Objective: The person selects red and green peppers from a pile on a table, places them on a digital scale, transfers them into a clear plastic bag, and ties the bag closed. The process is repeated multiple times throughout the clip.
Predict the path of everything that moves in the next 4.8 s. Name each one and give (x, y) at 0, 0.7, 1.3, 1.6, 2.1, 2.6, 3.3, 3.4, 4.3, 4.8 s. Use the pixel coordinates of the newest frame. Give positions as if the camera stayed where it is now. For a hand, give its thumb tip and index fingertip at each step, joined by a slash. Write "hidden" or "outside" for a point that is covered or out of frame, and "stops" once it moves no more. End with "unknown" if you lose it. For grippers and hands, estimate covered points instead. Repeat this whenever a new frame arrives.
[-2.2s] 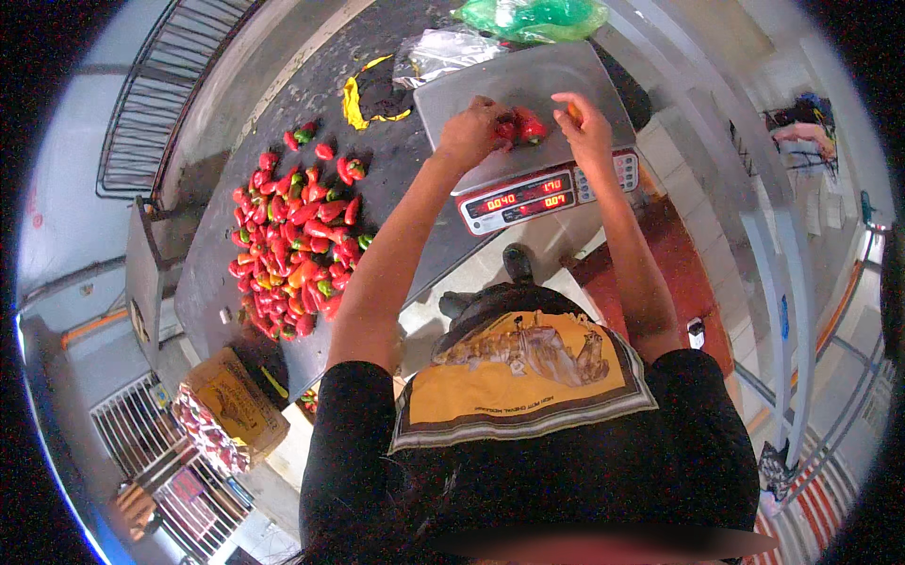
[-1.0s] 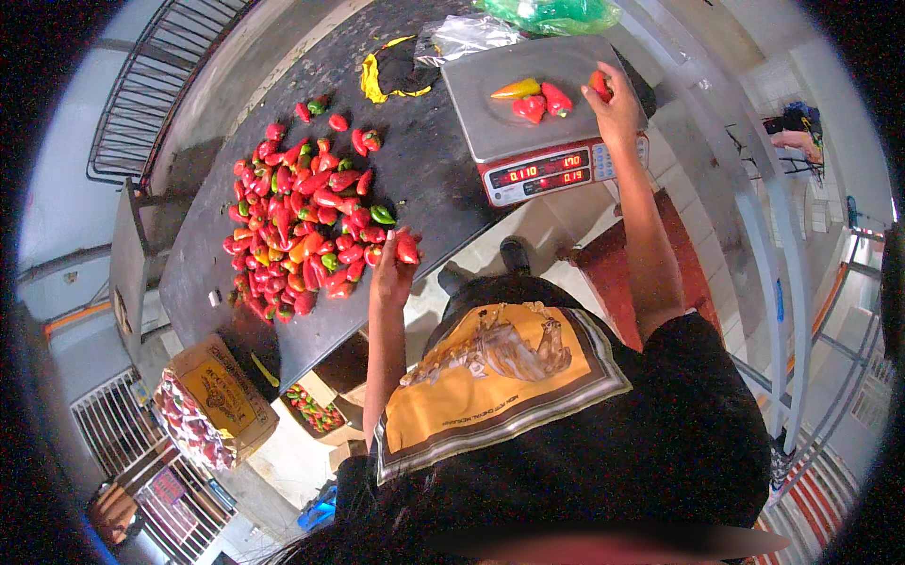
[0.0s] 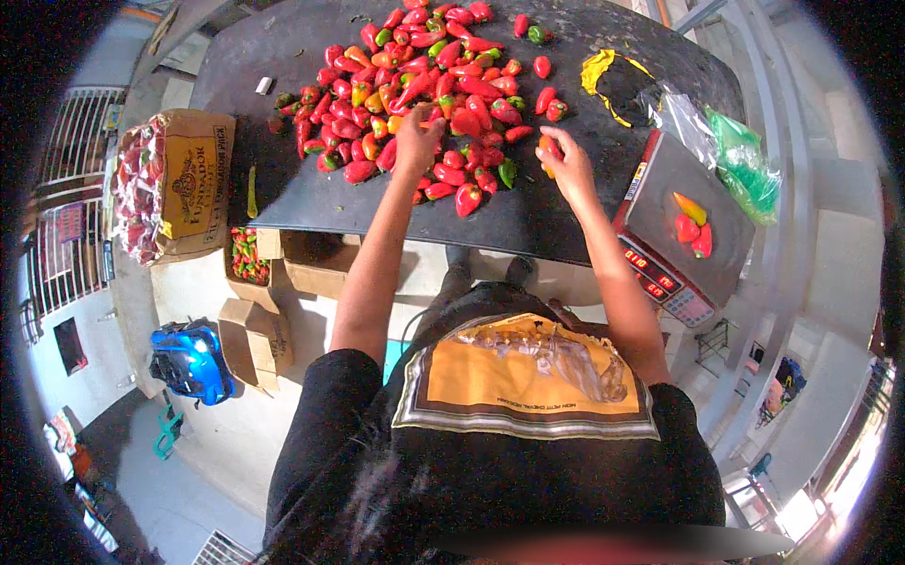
small slim red pepper: (518, 134) (518, 134) (517, 143) (555, 144) (709, 223) stops
clear plastic bag: (684, 124) (684, 124) (684, 124) (684, 124) (684, 124) (671, 124) (540, 291) (533, 291) (486, 228) (498, 233)
left hand: (443, 119)/(433, 110) (392, 207)/(393, 200) (407, 201)/(408, 197) (397, 203)/(398, 196) (492, 206)/(495, 201) (457, 243)/(454, 234) (534, 285)/(527, 261) (514, 280)/(508, 271) (424, 236)/(423, 242) (436, 251)/(438, 255)
right hand: (537, 149)/(543, 130) (541, 145)/(535, 125) (521, 155)/(528, 144) (558, 156)/(569, 154) (707, 227)/(715, 222) (693, 134)/(696, 133) (550, 279)/(555, 269) (545, 280)/(552, 270) (585, 203)/(559, 190) (553, 213)/(545, 224)

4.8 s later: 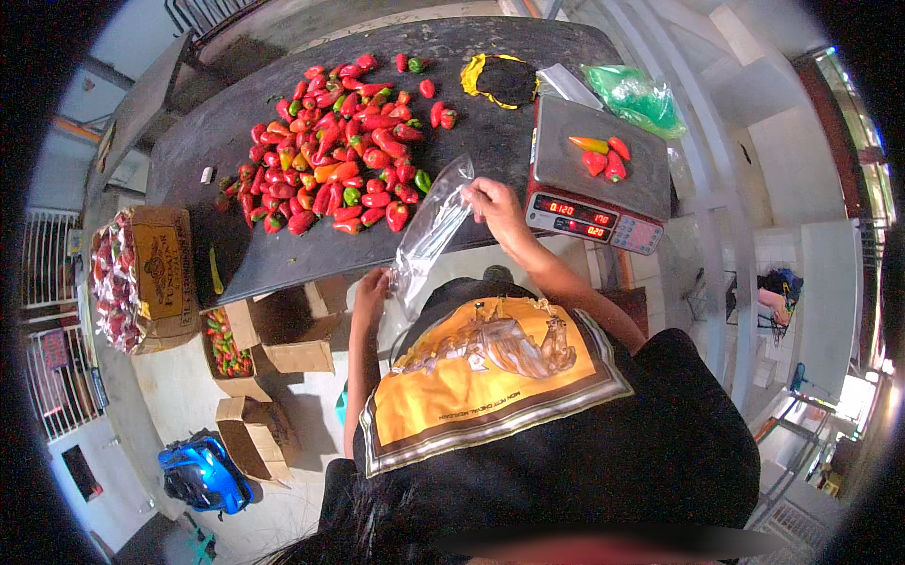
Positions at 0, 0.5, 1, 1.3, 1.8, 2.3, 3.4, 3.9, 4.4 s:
long yellow-orange pepper: (590, 144) (590, 144) (590, 144) (590, 144) (590, 144) (590, 144) (587, 145) (582, 129) (613, 175)
clear plastic bag: (430, 233) (424, 250) (410, 254) (385, 267) (374, 269) (398, 260) (477, 268) (482, 262) (494, 258)
left hand: (383, 270)/(387, 275) (421, 249)/(423, 246) (371, 257)/(382, 254) (353, 268)/(365, 268) (356, 274)/(366, 268) (367, 270)/(362, 289) (453, 277)/(452, 260) (458, 270)/(456, 259) (468, 265)/(468, 251)
right hand: (464, 190)/(463, 203) (426, 261)/(431, 254) (442, 232)/(445, 244) (433, 203)/(432, 217) (418, 251)/(417, 256) (431, 260)/(437, 254) (599, 155)/(605, 131) (582, 127)/(584, 125) (623, 178)/(613, 164)

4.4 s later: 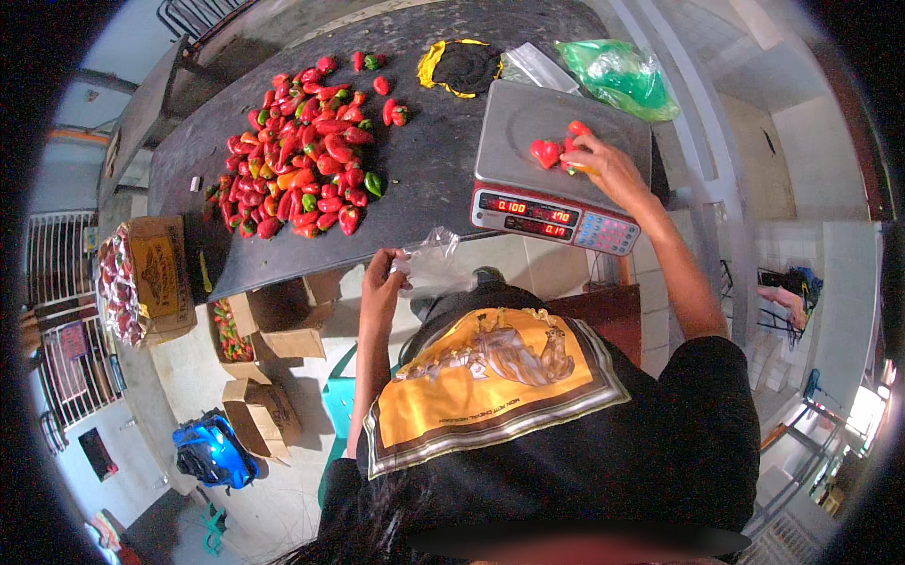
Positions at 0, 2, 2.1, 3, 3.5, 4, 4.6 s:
long yellow-orange pepper: (573, 165) (409, 209) (404, 217) (394, 214) (388, 213) (394, 245) hidden
round red pepper: (544, 153) (544, 153) (544, 153) (458, 182) (413, 200) (391, 200) hidden
tapered red pepper with green stem: (571, 150) hidden hidden hidden (402, 220) (397, 222) hidden
small slim red pepper: (580, 131) (580, 131) (580, 131) (580, 131) (537, 134) (477, 142) hidden
clear plastic bag: (433, 263) (413, 212) (408, 213) (394, 217) (409, 196) (407, 202) (397, 226)
left hand: (401, 273)/(402, 258) (393, 199)/(392, 201) (389, 200)/(387, 202) (383, 206)/(376, 203) (376, 197)/(372, 192) (375, 191)/(373, 191) (370, 202)/(364, 197)
right hand: (586, 168)/(573, 153) (403, 215)/(397, 211) (413, 212)/(405, 204) (386, 207)/(376, 213) (569, 124)/(570, 106) (477, 153)/(478, 134) (399, 241)/(404, 233)

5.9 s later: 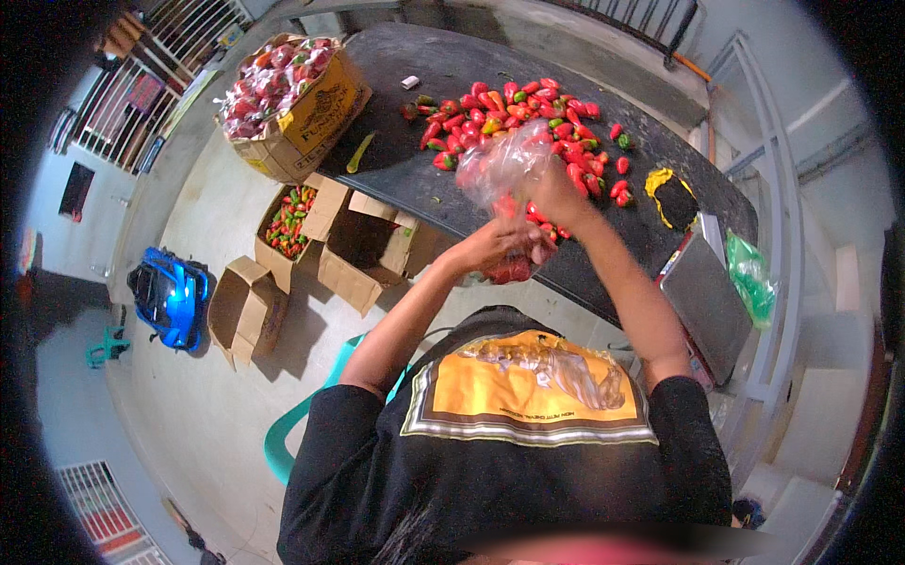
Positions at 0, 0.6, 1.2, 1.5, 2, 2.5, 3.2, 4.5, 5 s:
long yellow-orange pepper: hidden hidden hidden hidden (551, 296) hidden hidden (626, 301) hidden
clear plastic bag: (509, 212) (515, 211) (547, 212) (526, 250) (572, 279) (564, 199) (559, 230) (630, 286) (605, 222)
left hand: (530, 235)/(540, 248) (529, 220)/(529, 245) (552, 201)/(553, 205) (535, 240)/(541, 230) (582, 246)/(582, 240) (559, 183)/(556, 178) (556, 220)/(553, 211) (640, 252)/(637, 246) (590, 209)/(592, 200)
right hand: (512, 170)/(505, 153) (532, 138)/(524, 130) (564, 195)/(562, 184) (572, 252)/(579, 254) (625, 233)/(629, 237) (567, 219)/(569, 225) (555, 237)/(552, 240) (634, 224)/(615, 230) (629, 230)/(622, 243)

